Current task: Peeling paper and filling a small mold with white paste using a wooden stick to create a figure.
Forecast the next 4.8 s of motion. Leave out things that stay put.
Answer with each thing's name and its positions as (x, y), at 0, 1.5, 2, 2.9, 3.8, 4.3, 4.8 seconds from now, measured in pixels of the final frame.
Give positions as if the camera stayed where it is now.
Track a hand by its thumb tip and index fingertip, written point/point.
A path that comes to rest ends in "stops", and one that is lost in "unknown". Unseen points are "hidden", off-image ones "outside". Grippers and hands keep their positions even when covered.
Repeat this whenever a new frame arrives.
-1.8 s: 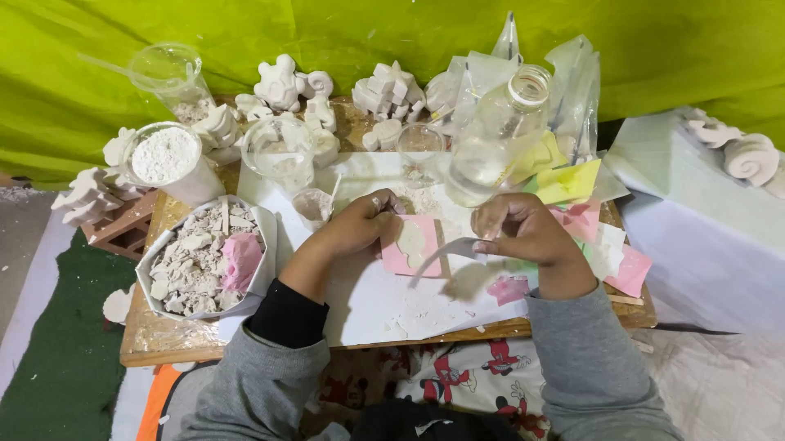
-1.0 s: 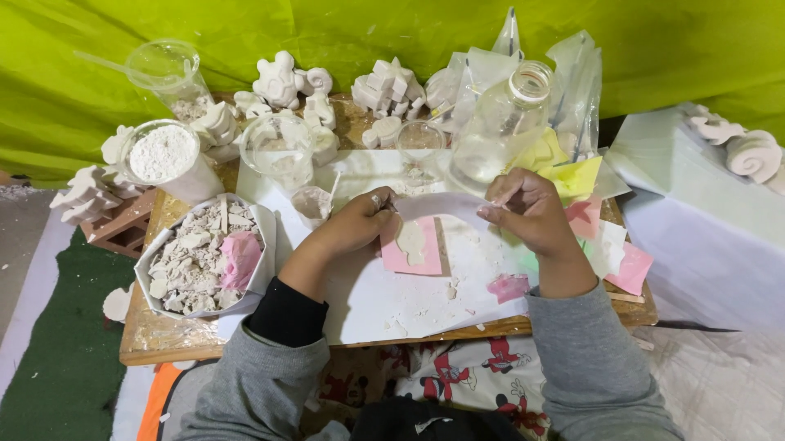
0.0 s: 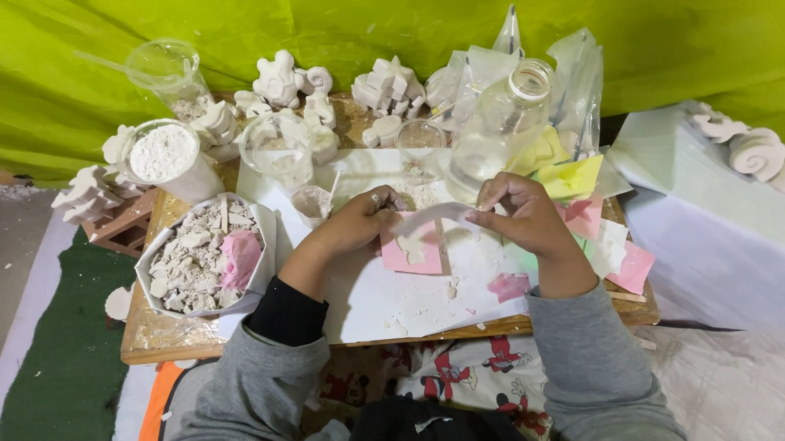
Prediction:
pink square mold filled with white paste: (411, 244) (412, 245) (410, 241) (410, 244) (411, 250) (413, 231) (410, 221)
small white paper sheet: (434, 213) (436, 212) (453, 247) (441, 243) (444, 209) (430, 219) (444, 183)
left hand: (388, 216)/(400, 215) (383, 213)/(400, 212) (385, 214)/(401, 214) (387, 212)/(408, 215) (385, 217)/(404, 217) (378, 207)/(394, 203) (382, 197)/(390, 196)
right hand: (473, 218)/(489, 213) (481, 221)/(494, 214) (470, 243)/(482, 238) (473, 244)/(488, 233) (483, 217)/(504, 213) (465, 221)/(483, 217) (479, 196)/(498, 194)

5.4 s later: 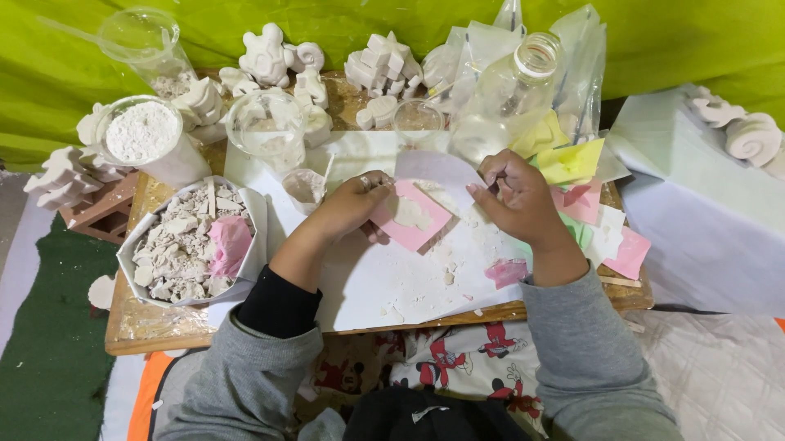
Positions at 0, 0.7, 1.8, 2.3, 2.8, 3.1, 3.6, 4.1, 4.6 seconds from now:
small white paper sheet: (438, 169) (437, 171) (451, 209) (431, 222) (431, 181) (434, 170) (434, 216) (419, 204) (436, 189)
left hand: (385, 186)/(396, 191) (382, 185)/(389, 196) (381, 190)/(391, 195) (380, 190)/(391, 193) (381, 191)/(392, 192) (376, 193)/(390, 198) (376, 196)/(390, 198) (373, 198)/(390, 198) (378, 192)/(392, 198)
right hand: (473, 183)/(490, 186) (476, 188)/(490, 188) (473, 207)/(491, 201) (474, 231)/(489, 221) (470, 198)/(486, 194) (472, 191)/(491, 188) (459, 218)/(477, 212) (460, 215)/(478, 213) (468, 192)/(490, 192)

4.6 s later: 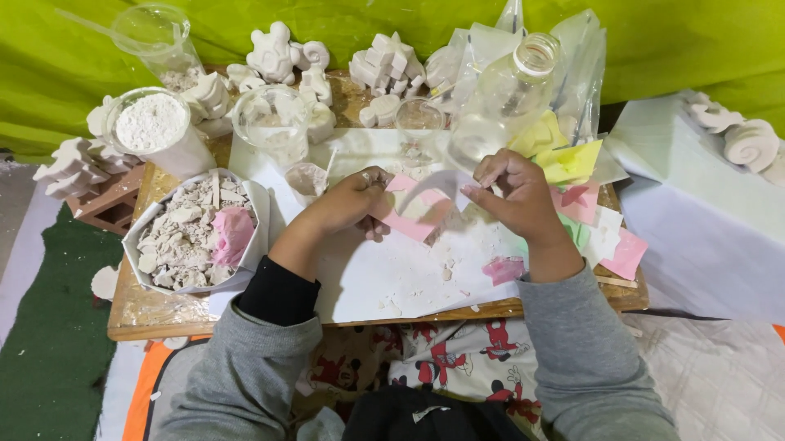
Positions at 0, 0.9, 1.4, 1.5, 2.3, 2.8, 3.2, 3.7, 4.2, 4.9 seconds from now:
small white paper sheet: (435, 184) (432, 171) (444, 211) (436, 172) (448, 219) (428, 198) (446, 223) (426, 198) (442, 181) (444, 173)
right hand: (467, 187)/(488, 187) (472, 189)/(490, 186) (465, 209)/(478, 207) (476, 190)/(494, 187) (461, 219)/(480, 214) (468, 215)/(482, 212) (460, 225)/(480, 217) (467, 215)/(481, 210) (484, 187)/(505, 183) (475, 200)/(491, 196)

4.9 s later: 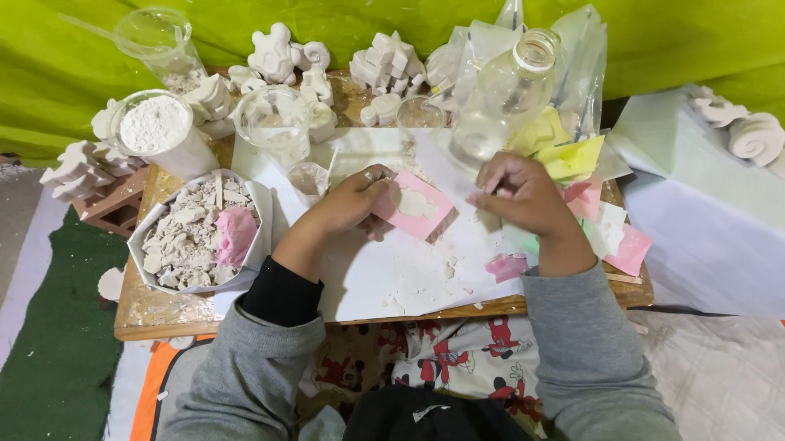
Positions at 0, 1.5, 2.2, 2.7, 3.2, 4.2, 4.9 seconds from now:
small white paper sheet: (444, 172) (452, 189) (435, 175) (445, 215) (429, 239) (451, 210) (447, 183)
right hand: (475, 198)/(491, 194) (474, 191)/(492, 186) (477, 195)/(495, 189) (465, 214)/(481, 208) (469, 245)/(480, 232) (474, 209)/(489, 203) (481, 188)/(499, 184)

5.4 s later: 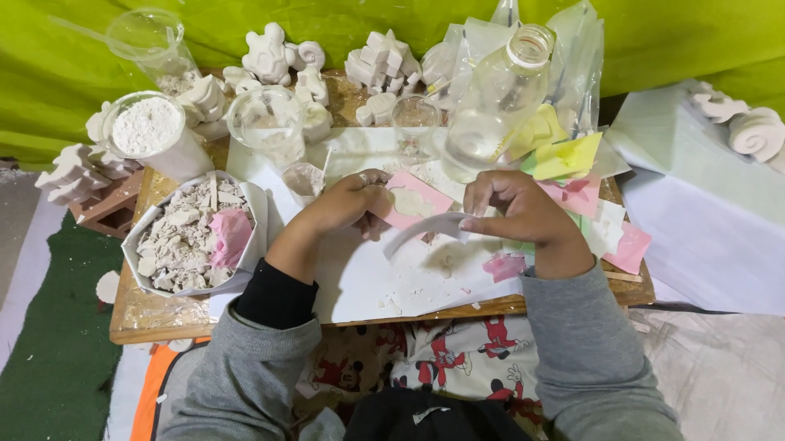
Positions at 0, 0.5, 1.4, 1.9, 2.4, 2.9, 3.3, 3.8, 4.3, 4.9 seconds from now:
small white paper sheet: (426, 227) (439, 158) (442, 181) (427, 226) (432, 174) (407, 182) (409, 204) (402, 212) (402, 216) (419, 191)
left hand: (375, 192)/(390, 188) (378, 193)/(391, 187) (380, 194)/(391, 187) (376, 193)/(389, 189) (375, 191)/(389, 188) (377, 198)/(388, 186) (374, 170)/(386, 182) (387, 189)/(386, 189) (392, 187)/(386, 187) (381, 157)/(391, 167)
right hand: (460, 227)/(479, 216) (481, 178)/(500, 175) (470, 187)/(491, 183) (458, 223)/(474, 213) (469, 201)/(483, 195) (449, 198)/(456, 201) (454, 224)/(444, 226) (412, 280)/(397, 223) (408, 235)/(392, 208) (422, 193)/(401, 185)

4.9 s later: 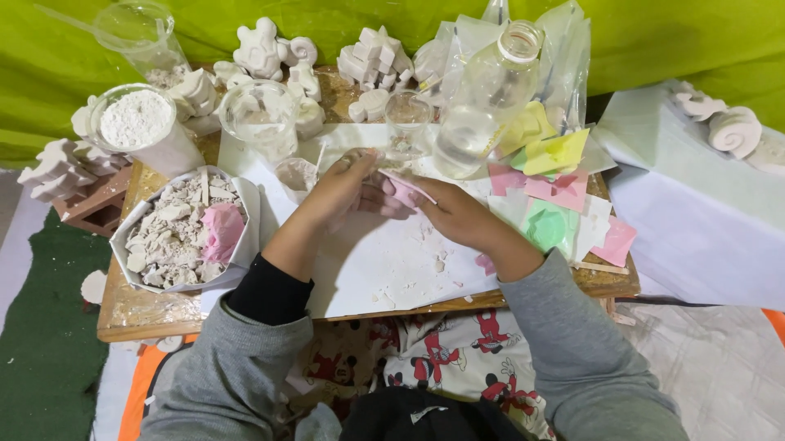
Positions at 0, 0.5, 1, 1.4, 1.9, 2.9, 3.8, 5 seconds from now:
pink square mold filled with white paste: (406, 192) (420, 200) (535, 79) (509, 53) (522, 75) (690, 154) stops
small white paper sheet: (411, 186) (454, 218) (552, 105) hidden hidden hidden hidden hidden
small plastic mixing cup: (296, 179) (296, 179) (296, 179) (296, 179) (296, 179) (311, 179) (397, 151) (395, 163)
wooden stirring stick: (319, 160) (319, 160) (319, 160) (319, 160) (319, 160) (336, 167) (435, 146) (435, 166)
clear water bottle: (486, 99) (486, 99) (486, 99) (486, 99) (486, 99) (486, 99) (480, 89) (501, 107)
left hand: (373, 152)/(383, 162) (331, 162)/(350, 152) (251, 212)/(264, 203) (249, 226)/(257, 224) (179, 217)/(112, 226) (334, 190)/(303, 168) (426, 175)/(402, 128) (420, 188)/(396, 143)
right hand: (414, 188)/(393, 180) (438, 182)/(410, 189) (558, 69)/(534, 52) (524, 32)/(517, 34) (547, 60)/(562, 68) (397, 177)/(403, 146) (442, 127)/(514, 79) (471, 122)/(491, 110)

